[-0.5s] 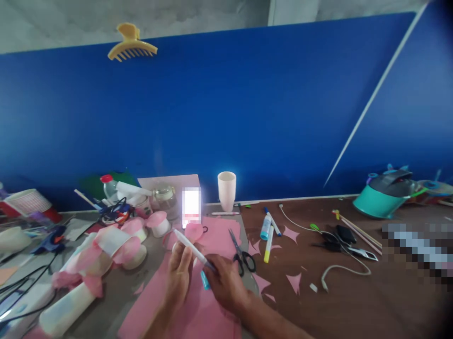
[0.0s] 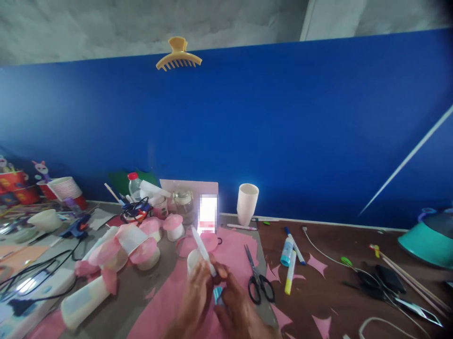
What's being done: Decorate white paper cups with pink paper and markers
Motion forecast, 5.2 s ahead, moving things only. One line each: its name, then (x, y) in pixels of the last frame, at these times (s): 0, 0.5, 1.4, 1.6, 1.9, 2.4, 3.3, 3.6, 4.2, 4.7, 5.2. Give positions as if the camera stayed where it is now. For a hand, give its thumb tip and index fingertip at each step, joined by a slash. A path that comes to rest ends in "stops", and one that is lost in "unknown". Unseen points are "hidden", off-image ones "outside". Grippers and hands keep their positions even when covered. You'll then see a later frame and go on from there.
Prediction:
white marker pen: (203, 250) (229, 256) (233, 264) (230, 266) (231, 271) (251, 246) (250, 250) (245, 248) stops
short white paper cup: (195, 262) (195, 262) (195, 262) (195, 262) (195, 262) (195, 262) (195, 262) (196, 263) (201, 270) (204, 276) (204, 275)
left hand: (207, 259)/(216, 267) (222, 266)/(221, 264) (222, 268)/(222, 273) (220, 270)/(221, 276) (219, 281)/(222, 280) (215, 295)/(210, 270) (195, 268)/(180, 242) (196, 264)/(184, 243) (201, 275)/(194, 253) (203, 284)/(199, 258) (201, 289)/(205, 271)
right hand: (213, 305)/(208, 301) (254, 248)/(253, 248) (252, 251)/(254, 259) (247, 254)/(248, 266) (247, 258)/(246, 271) (270, 244)/(265, 254) (235, 268)/(229, 266) (237, 267)/(231, 260) (256, 256)/(249, 253) (234, 261)/(228, 253) (212, 235)/(216, 227)

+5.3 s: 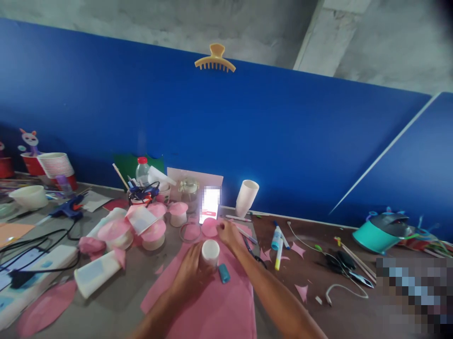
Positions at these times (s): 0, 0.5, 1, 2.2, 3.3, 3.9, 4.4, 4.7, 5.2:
short white paper cup: (210, 254) (210, 254) (206, 267) hidden hidden (208, 255) (200, 247) stops
pink paper circle: (210, 227) (221, 242) (213, 254) (211, 253) (211, 252) (242, 232) (237, 237) (229, 247) (231, 249)
left hand: (209, 265)/(211, 248) (210, 266)/(210, 249) (213, 268)/(205, 238) (211, 264)/(203, 234) (209, 265)/(202, 236) (210, 262)/(204, 239) (203, 255)/(196, 232) (204, 257)/(203, 235) (226, 290)/(237, 282)
right hand: (215, 223)/(217, 217) (228, 238)/(223, 241) (224, 263)/(216, 256) (211, 259)/(209, 245) (205, 259)/(204, 244) (248, 220)/(232, 229) (238, 225)/(231, 231) (231, 231)/(227, 233) (269, 233)/(272, 228)

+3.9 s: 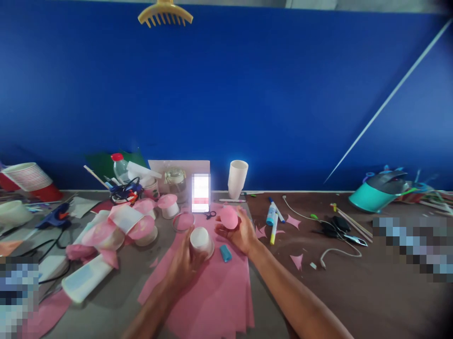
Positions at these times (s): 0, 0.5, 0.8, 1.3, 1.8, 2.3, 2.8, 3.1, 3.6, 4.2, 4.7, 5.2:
short white paper cup: (201, 243) (192, 236) stops
pink paper circle: (229, 218) (226, 221) (218, 233) stops
blue and white glue stick: (271, 214) (271, 214) (271, 214) (272, 210) (273, 206) (235, 222) (233, 235) (244, 223) (238, 228) (227, 247) (223, 250) (222, 250)
blue glue stick cap: (226, 252) (226, 252) (226, 252) (226, 252) (226, 252) (226, 252) (226, 252) (226, 252) (219, 253) (211, 255) (208, 254) (207, 254)
left hand: (203, 250)/(195, 229) (194, 244)/(185, 223) (195, 247)/(189, 227) (219, 273)/(229, 265) (213, 266)/(223, 252) (221, 264)/(226, 240) (228, 263)/(231, 245) (229, 259)/(229, 244) (230, 264)/(224, 241) (221, 254)/(221, 244) (221, 251)/(217, 249) (219, 249)/(217, 246)
right hand: (237, 203)/(222, 215) (228, 209)/(222, 216) (222, 216)/(219, 219) (262, 212)/(266, 205) (273, 201)/(264, 197) (250, 221)/(245, 216) (238, 242)/(228, 232) (240, 229)/(236, 222) (239, 227)/(239, 229) (235, 247)/(231, 239) (234, 253)/(230, 251) (234, 247)/(228, 259)

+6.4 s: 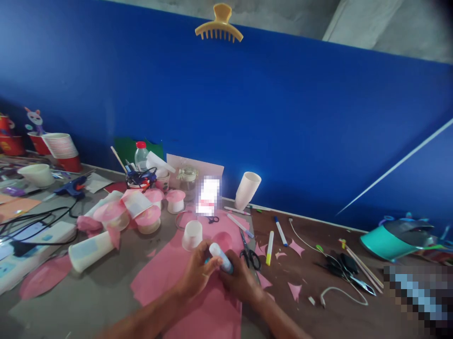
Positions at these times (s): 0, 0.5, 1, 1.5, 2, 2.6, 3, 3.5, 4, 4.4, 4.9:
blue and white glue stick: (221, 257) (218, 253) (217, 253) (217, 253) (217, 252) (252, 229) (238, 243) (235, 245) (234, 248) (229, 243) (226, 244)
left hand: (222, 255)/(217, 254) (218, 248)/(212, 248) (216, 247)/(211, 251) (217, 246)/(210, 251) (217, 245)/(210, 251) (223, 276)/(225, 258) (227, 285)/(227, 263) (221, 262)/(226, 259) (216, 257)/(223, 255) (219, 258)/(224, 257) (226, 275)/(229, 273)
right hand: (214, 274)/(223, 268) (217, 269)/(225, 256) (233, 262)/(218, 249) (233, 255)/(219, 256) (234, 260)/(220, 257) (256, 230)/(254, 230) (237, 245)/(236, 240) (230, 247)/(229, 242) (229, 251)/(227, 246) (224, 247)/(223, 242) (222, 245)/(223, 241)

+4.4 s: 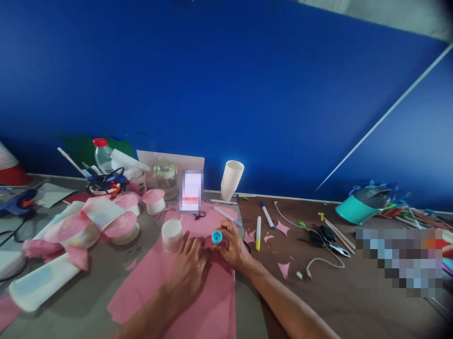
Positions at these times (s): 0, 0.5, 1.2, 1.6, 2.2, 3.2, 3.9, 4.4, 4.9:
pink paper circle: (210, 242) (208, 244) (220, 241) (217, 250) (215, 254) (215, 254) (212, 253) hidden hidden
blue and white glue stick: (217, 238) (214, 239) (229, 228) (221, 240) (216, 240) (223, 240) (218, 244) (218, 241) (213, 245)
left hand: (208, 256)/(213, 253) (217, 271)/(220, 268) (223, 280)/(220, 273) (230, 290)/(232, 271) (231, 299)/(230, 270) (230, 298)/(229, 282) (231, 294)/(230, 286) (206, 266)/(217, 267) (187, 204)/(193, 196)
right hand: (211, 244)/(210, 237) (210, 242)/(210, 236) (229, 220)/(228, 229) (216, 237)/(222, 240) (211, 241)/(214, 243) (222, 243)/(220, 237) (214, 246)/(214, 245) (213, 244)/(215, 248) (212, 249)/(214, 250)

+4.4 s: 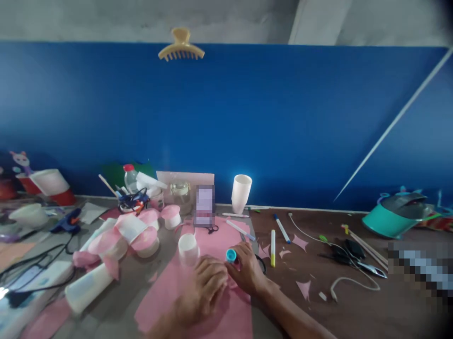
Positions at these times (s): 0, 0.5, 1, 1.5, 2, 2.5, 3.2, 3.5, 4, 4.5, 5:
blue and white glue stick: (231, 255) (227, 259) (225, 258) (226, 257) (237, 254) (235, 256) (238, 260) (238, 258) (237, 257) (242, 251) (237, 253)
left hand: (220, 280)/(230, 281) (200, 219)/(206, 211) (210, 225)/(209, 217) (214, 263)/(221, 260) (222, 264)/(226, 270) (245, 304)/(245, 282) (242, 299)/(236, 296) (244, 304)/(240, 299) (237, 292)/(233, 298) (237, 293)/(234, 297) (238, 297)/(237, 294)
right hand: (227, 258)/(229, 262) (226, 263)/(228, 265) (224, 264)/(226, 264) (223, 261)/(226, 262) (233, 254)/(236, 259) (232, 257)/(235, 257) (231, 257)/(234, 257) (228, 258)/(233, 260) (234, 261)/(233, 259) (236, 245)/(243, 253) (231, 256)/(237, 258)

